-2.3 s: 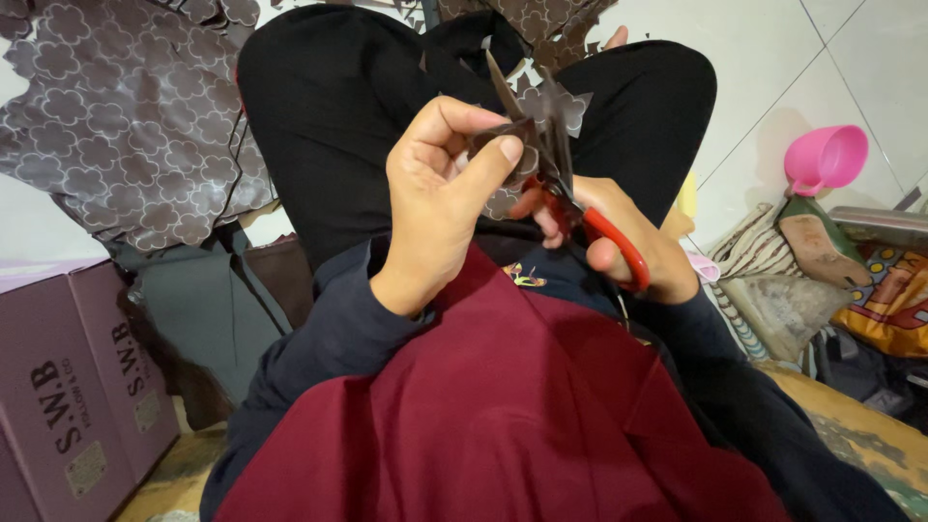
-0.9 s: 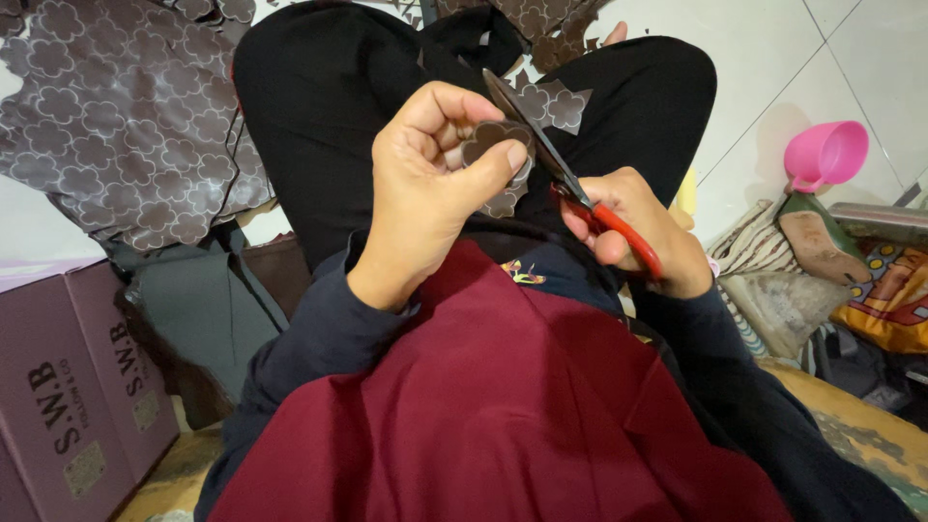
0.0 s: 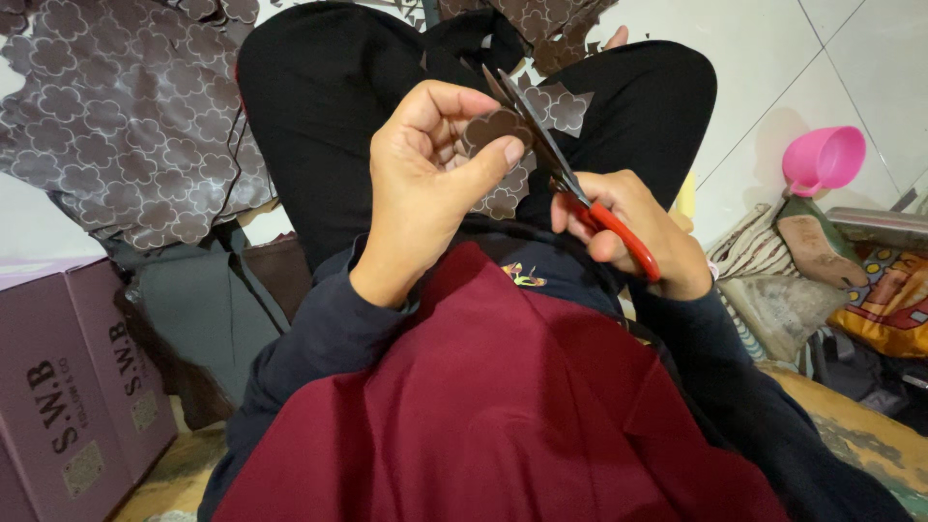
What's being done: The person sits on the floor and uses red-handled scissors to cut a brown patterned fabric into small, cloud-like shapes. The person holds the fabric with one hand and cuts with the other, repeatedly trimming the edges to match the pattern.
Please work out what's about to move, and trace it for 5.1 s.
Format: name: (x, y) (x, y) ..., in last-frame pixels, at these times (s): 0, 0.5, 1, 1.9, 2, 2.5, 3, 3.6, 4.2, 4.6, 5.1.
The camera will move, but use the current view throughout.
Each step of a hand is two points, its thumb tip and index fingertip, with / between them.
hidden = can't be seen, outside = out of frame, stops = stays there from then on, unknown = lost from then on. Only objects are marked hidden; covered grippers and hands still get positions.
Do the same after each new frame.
red-handled scissors: (574, 191) (548, 256) (590, 291) (720, 273) (722, 279) (760, 311) (791, 333) (835, 320) outside outside (918, 340)
small cloud-shaped fabric cutout: (497, 135) (446, 184) hidden hidden hidden hidden hidden hidden hidden hidden hidden
jagged brown patterned fabric piece: (534, 133) (534, 133) (534, 133) (534, 133) (534, 133) (534, 133) (563, 161) (706, 201) outside outside (886, 346)
left hand: (509, 145)/(488, 106) (424, 180)/(420, 156) unknown
right hand: (615, 250)/(570, 227) (583, 320)/(536, 275) (604, 358)/(567, 306) (747, 324)/(663, 279) (742, 321)/(664, 284) (764, 354)/(717, 321) (803, 382)/(742, 336) (847, 323)/(793, 320) (862, 281)/(882, 278) (849, 347)/(874, 344) (829, 358)/(850, 342)

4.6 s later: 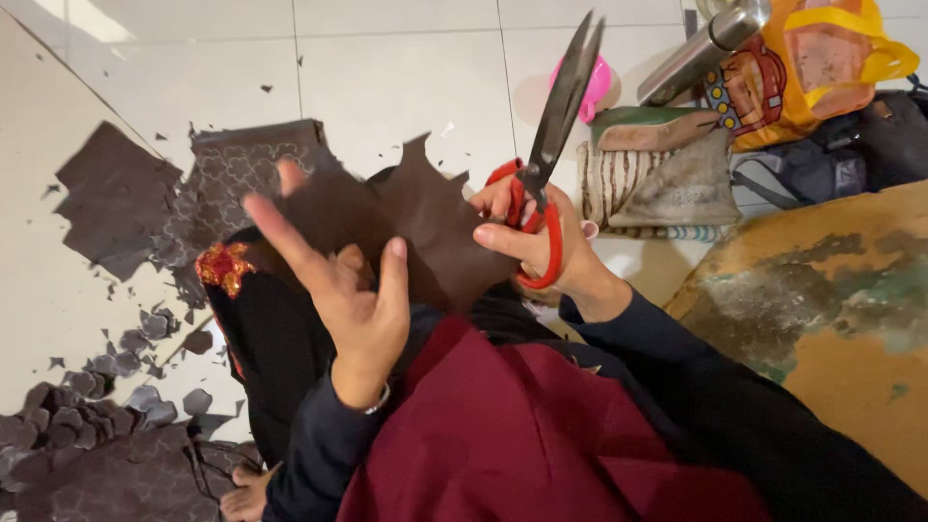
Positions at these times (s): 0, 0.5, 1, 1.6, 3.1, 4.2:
red-handled scissors: (532, 181) (481, 205) (251, 366) (184, 436) (470, 222) (424, 261)
jagged brown patterned fabric piece: (392, 232) (362, 271) hidden hidden (406, 255) (342, 261)
left hand: (391, 250)/(249, 212) (310, 286)/(143, 317) (58, 304)/outside (145, 364)/outside (364, 282)/(392, 250) (352, 266)/(349, 248)
right hand: (479, 235)/(498, 216) (449, 263)/(455, 243) (265, 425)/(253, 375) (233, 521)/(210, 492) (439, 263)/(428, 224) (434, 279)/(430, 251)

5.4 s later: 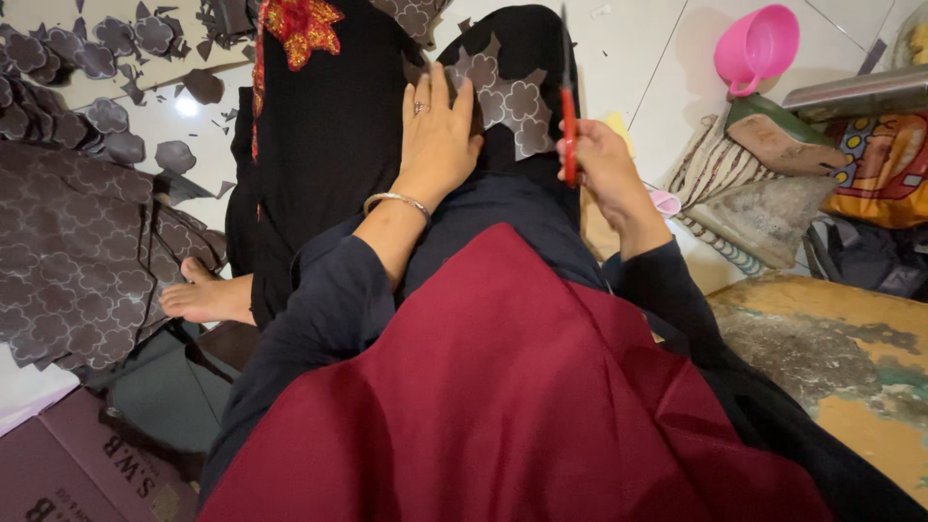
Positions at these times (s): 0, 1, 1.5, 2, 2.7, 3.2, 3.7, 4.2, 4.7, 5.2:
red-handled scissors: (568, 99) (644, 99) (570, 142) (558, 145) (664, 65) (627, 54) (623, 51) (550, 145) (524, 138) (518, 132)
jagged brown patterned fabric piece: (496, 99) (491, 55) (472, 26) (475, 34) (528, 92) (542, 83) (509, 87) (474, 82) (478, 89) (477, 93)
left hand: (479, 135)/(467, 65) (474, 24)/(477, 24) (467, 46)/outside (463, 48)/(458, 22) (474, 124)/(495, 75) (496, 77)/outside (511, 82)/(512, 70) (478, 45)/(476, 49) (482, 52)/(478, 60) (479, 51)/(476, 58)
right hand: (563, 133)/(555, 118) (622, 162)/(613, 110) (562, 184)/(559, 153) (554, 187)/(549, 160) (634, 109)/(638, 83) (586, 103)/(605, 61) (579, 110)/(599, 73) (545, 189)/(553, 161) (518, 173)/(522, 154) (532, 153)/(514, 151)

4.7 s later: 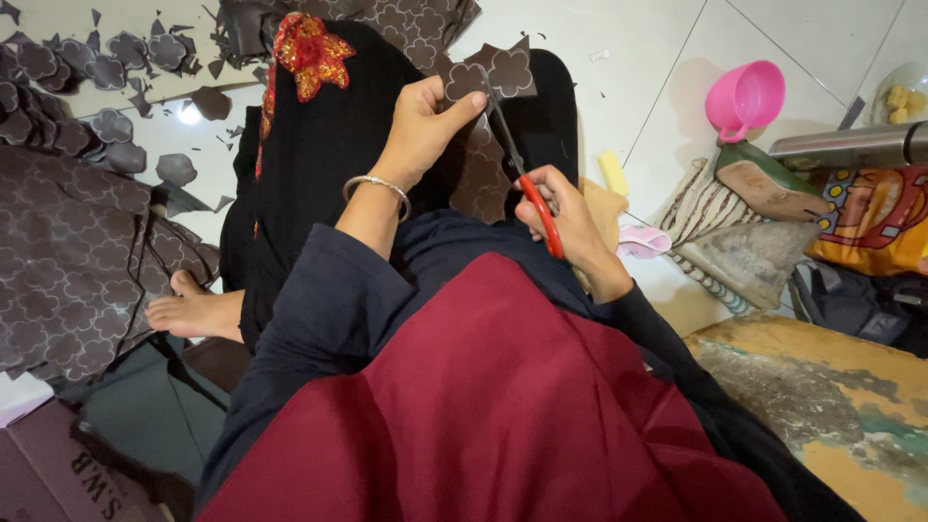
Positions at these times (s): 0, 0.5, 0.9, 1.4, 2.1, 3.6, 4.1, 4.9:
right hand: (515, 204)/(519, 187) (530, 187)/(512, 183) (541, 183)/(501, 181) (542, 182)/(506, 182) (531, 172)/(498, 177) (542, 181)/(512, 190) (539, 170)/(510, 186) (544, 172)/(522, 180)

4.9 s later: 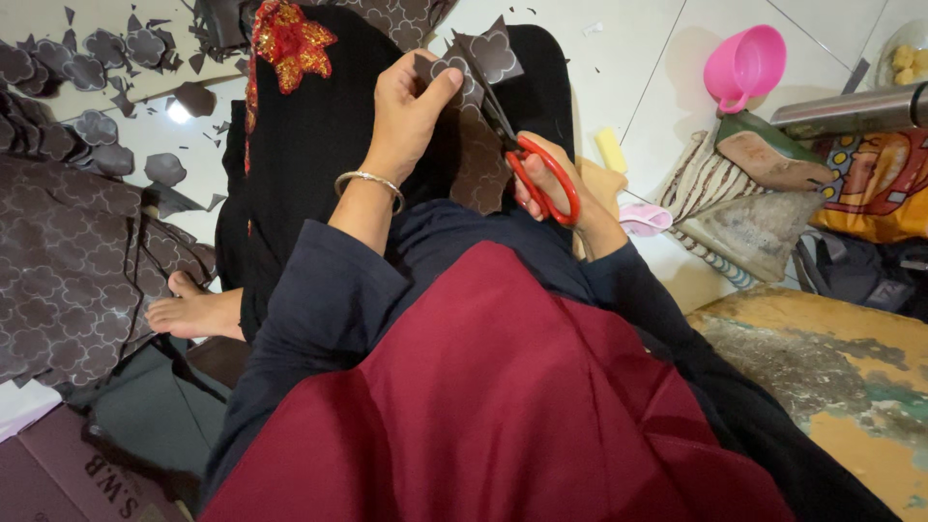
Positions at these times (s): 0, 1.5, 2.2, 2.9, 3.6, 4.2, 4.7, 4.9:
red-handled scissors: (512, 139) (509, 139) (513, 142) (509, 153) (515, 152) (592, 121) (641, 94) (647, 92)
jagged brown patterned fabric piece: (474, 123) (479, 127) (481, 130) (483, 153) (479, 159) (478, 152) (505, 169) (510, 152)
left hand: (461, 64)/(454, 74) (472, 74)/(460, 85) (476, 81)/(466, 88) (474, 115)/(465, 120) (474, 107)/(462, 113) (474, 99)/(455, 67) (490, 155)/(516, 116) (493, 144)/(507, 96)
right hand: (533, 154)/(513, 164) (525, 152)/(511, 162) (522, 149)/(510, 166) (521, 164)/(511, 187) (518, 168)/(517, 191) (653, 152)/(536, 142) (712, 125)/(574, 116) (703, 114)/(584, 105)

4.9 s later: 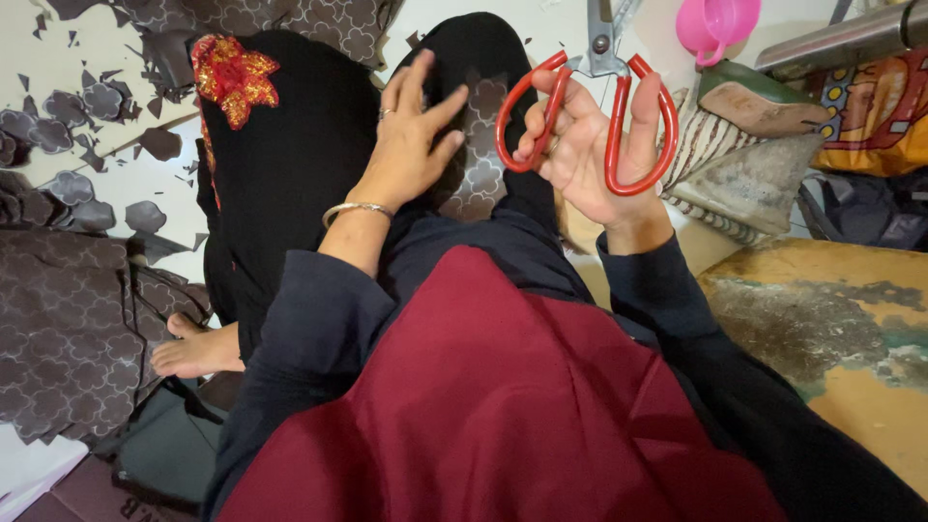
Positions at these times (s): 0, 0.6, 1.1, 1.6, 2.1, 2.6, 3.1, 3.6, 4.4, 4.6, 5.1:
red-handled scissors: (600, 64) (476, 116) (474, 114) (474, 114) (474, 114) (474, 114) (478, 113) (509, 98) (529, 100) (523, 105) (511, 118)
jagged brown patterned fabric piece: (478, 145) (451, 148) (451, 148) (451, 148) (451, 148) (451, 148) (451, 148) (456, 138) (442, 103) (447, 122) (426, 46)
left hand: (460, 139)/(466, 87) (435, 127)/(441, 75) (442, 111)/(439, 82) (444, 108)/(437, 87) (443, 109)/(433, 96) (440, 108)/(437, 84) (434, 116)/(438, 64) (440, 107)/(441, 81) (415, 60)/(418, 44) (435, 81)/(431, 83) (404, 72)/(385, 42)
right hand: (663, 77)/(541, 87) (487, 168)/(509, 104) (481, 153)/(508, 59) (644, 165)/(593, 90) (622, 141)/(585, 82) (538, 139)/(549, 72) (498, 169)/(510, 112) (511, 146)/(522, 110) (526, 144)/(512, 126) (537, 145)/(516, 133) (551, 165)/(503, 150)

